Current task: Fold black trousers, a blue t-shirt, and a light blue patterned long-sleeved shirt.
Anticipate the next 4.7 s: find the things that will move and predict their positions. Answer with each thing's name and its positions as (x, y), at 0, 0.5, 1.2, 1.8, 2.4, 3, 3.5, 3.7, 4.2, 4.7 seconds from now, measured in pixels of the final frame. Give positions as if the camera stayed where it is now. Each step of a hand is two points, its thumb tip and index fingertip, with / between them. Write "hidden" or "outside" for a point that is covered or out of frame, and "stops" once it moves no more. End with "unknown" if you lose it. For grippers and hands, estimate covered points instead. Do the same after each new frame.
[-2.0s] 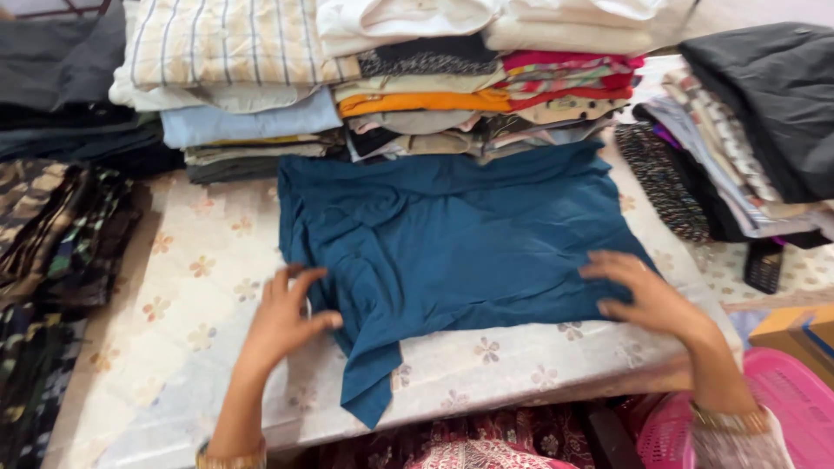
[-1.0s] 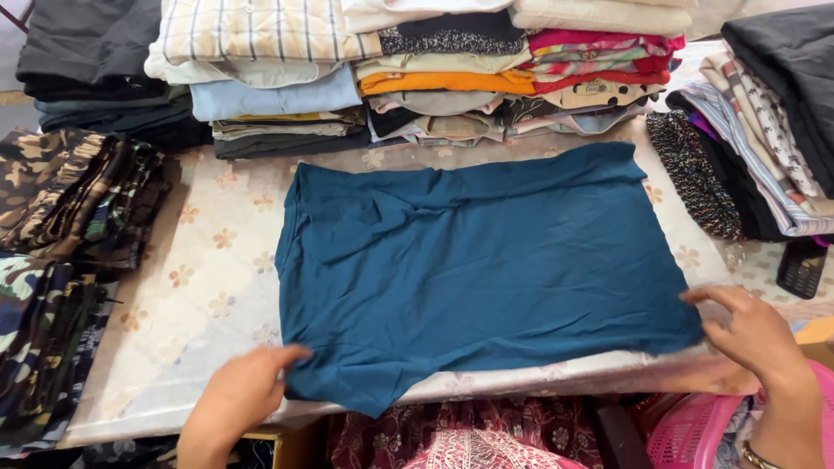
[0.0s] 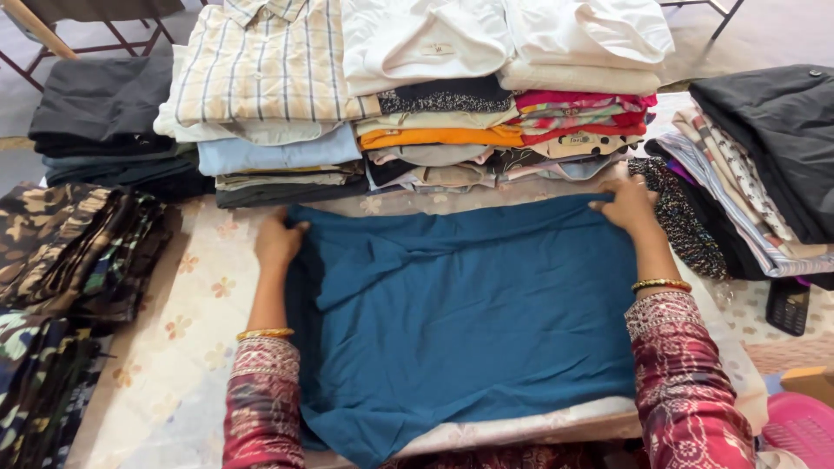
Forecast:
teal blue t-shirt: (467, 310) (468, 307) (465, 310) (476, 311) (471, 312) (476, 320) (473, 314) (474, 312) (472, 266) (478, 268)
left hand: (309, 227)/(291, 216) (345, 252)/(329, 228) (321, 273)/(319, 257) (283, 221)/(290, 212) (296, 228)/(285, 226) (362, 349)/(361, 314) (309, 459)/(328, 434) (297, 436)/(316, 417) (317, 254)/(323, 232) (305, 345)/(275, 300)
right hand: (591, 206)/(598, 189) (604, 227)/(595, 205) (623, 223)/(617, 216) (614, 213)/(614, 199) (608, 201)/(618, 201) (583, 289)/(576, 261) (669, 428)/(641, 384) (688, 416)/(675, 389) (642, 254)/(647, 238) (646, 303)/(657, 270)

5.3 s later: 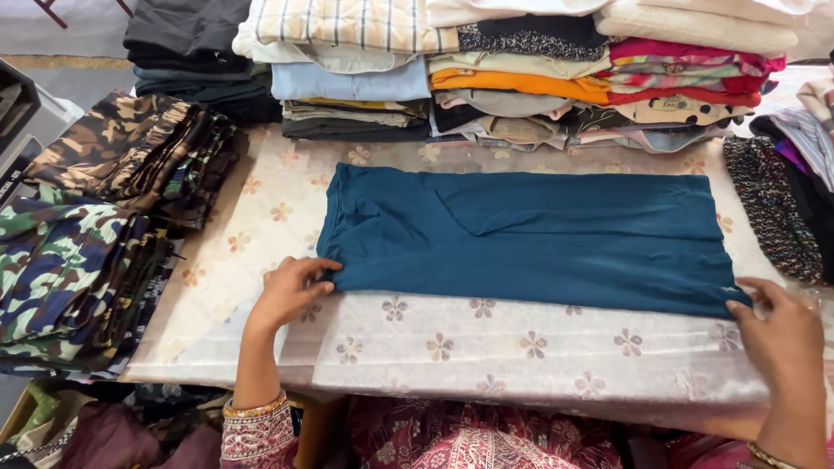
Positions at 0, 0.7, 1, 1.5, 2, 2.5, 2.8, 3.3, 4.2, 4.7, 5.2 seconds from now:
teal blue t-shirt: (528, 238) (531, 230) (531, 233) (533, 233) (532, 233) (533, 234) (531, 233) (506, 231) stops
left hand: (330, 289)/(336, 265) (365, 190)/(359, 188) (377, 219)/(367, 209) (374, 202)/(380, 181) (388, 195)/(379, 156) (375, 188)/(372, 163) (444, 225)/(440, 185) (466, 219)/(478, 196) (530, 251)/(541, 218) (528, 232)/(523, 220) (529, 243)/(519, 234)
right hand: (731, 298)/(745, 278) (437, 205)/(433, 180) (444, 202)/(428, 183) (447, 201)/(441, 176) (447, 203)/(444, 184) (457, 202)/(455, 193) (464, 212)/(455, 191) (720, 247)/(711, 231) (675, 238)/(687, 205) (707, 243)/(714, 227) (709, 230)/(721, 226)

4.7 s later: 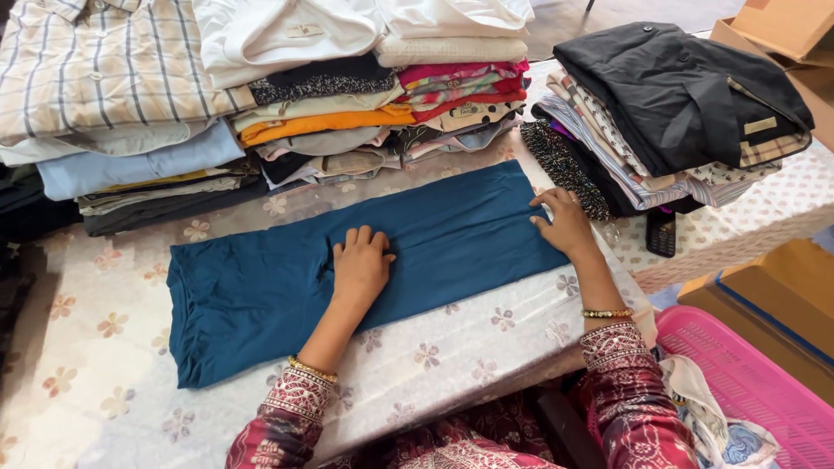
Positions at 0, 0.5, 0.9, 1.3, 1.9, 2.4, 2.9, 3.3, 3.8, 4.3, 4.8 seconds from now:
teal blue t-shirt: (378, 263) (374, 261) (378, 258) (379, 258) (344, 270) (338, 269) (345, 268) (339, 269) (296, 283) (292, 281) (276, 283)
left hand: (392, 256)/(384, 247) (396, 267)/(385, 261) (388, 254)/(389, 240) (464, 235)/(470, 217) (442, 205)/(435, 194) (427, 209)/(438, 196) (441, 215)/(437, 197) (411, 215)/(425, 206) (362, 271)/(339, 228) (239, 312)/(218, 257) (218, 341)/(162, 307)
right hand: (533, 219)/(533, 204) (532, 208)/(538, 202) (528, 207)/(538, 189) (524, 207)/(538, 196) (481, 221)/(466, 205) (448, 233)/(440, 201) (466, 217)/(471, 181) (443, 225)/(441, 182) (351, 250)/(335, 222) (230, 297)/(216, 257) (208, 310)/(202, 274)

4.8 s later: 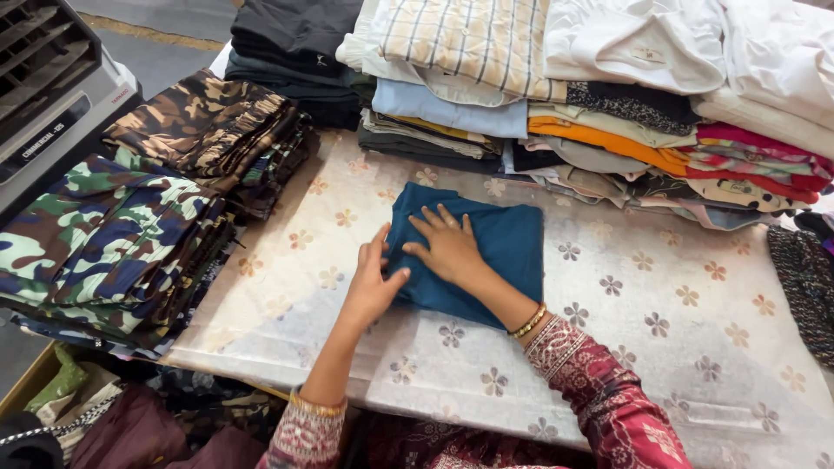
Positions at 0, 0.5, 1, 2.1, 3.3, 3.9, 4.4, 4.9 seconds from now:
teal blue t-shirt: (469, 254) (458, 257) (457, 255) (643, 270) (579, 303) (583, 303) stops
left hand: (407, 274)/(385, 225) (390, 289)/(373, 243) (400, 283)/(369, 270) (536, 264)/(557, 255) (639, 353)/(650, 348) (656, 346)/(666, 341) (643, 358)/(665, 339) (640, 379)/(653, 336)
right hand: (406, 245)/(412, 214) (423, 194)/(427, 185) (415, 197)/(418, 179) (731, 330)/(742, 324) (647, 372)/(662, 356) (636, 336)/(644, 322) (643, 392)/(659, 354) (663, 396)/(681, 371)

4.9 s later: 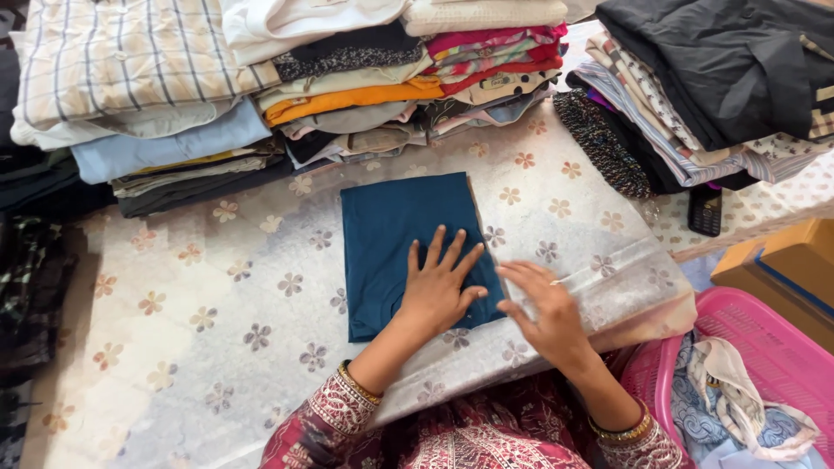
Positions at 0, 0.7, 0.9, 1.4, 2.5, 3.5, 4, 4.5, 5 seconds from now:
left hand: (485, 289)/(480, 246) (351, 228)/(345, 208) (351, 230)/(343, 206) (360, 225)/(348, 223) (352, 219)/(336, 191) (352, 264)/(331, 220) (361, 317)/(381, 277) (342, 271)/(346, 264) (375, 203)/(356, 190)
right hand: (495, 299)/(499, 270) (472, 220)/(473, 200) (475, 220)/(476, 198) (474, 222)/(476, 191) (471, 207)/(469, 177) (483, 262)/(485, 219) (478, 335)/(466, 278) (494, 259)/(492, 242) (463, 186)/(475, 171)

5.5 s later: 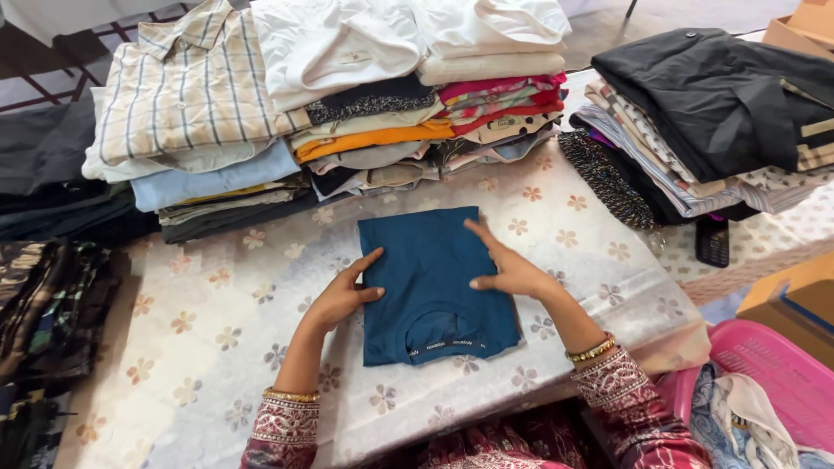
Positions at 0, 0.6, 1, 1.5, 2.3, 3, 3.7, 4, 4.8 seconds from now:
teal blue t-shirt: (433, 284) (475, 284) (444, 292) (324, 307) (154, 387) (146, 404) (141, 416) (149, 422) (180, 378)
left hand: (383, 294)/(382, 248) (425, 309)/(415, 235) (397, 329)/(391, 255) (295, 363)/(269, 306) (149, 443)/(77, 384) (101, 453)/(56, 406) (216, 426)/(162, 392) (189, 390)/(145, 358) (364, 337)/(368, 279)
right hand: (473, 287)/(467, 220) (521, 305)/(510, 244) (498, 317)/(482, 253) (398, 320)/(365, 269) (256, 369)/(200, 318) (212, 441)/(171, 381) (210, 324)/(204, 302) (235, 357)/(207, 327) (687, 352)/(685, 327)

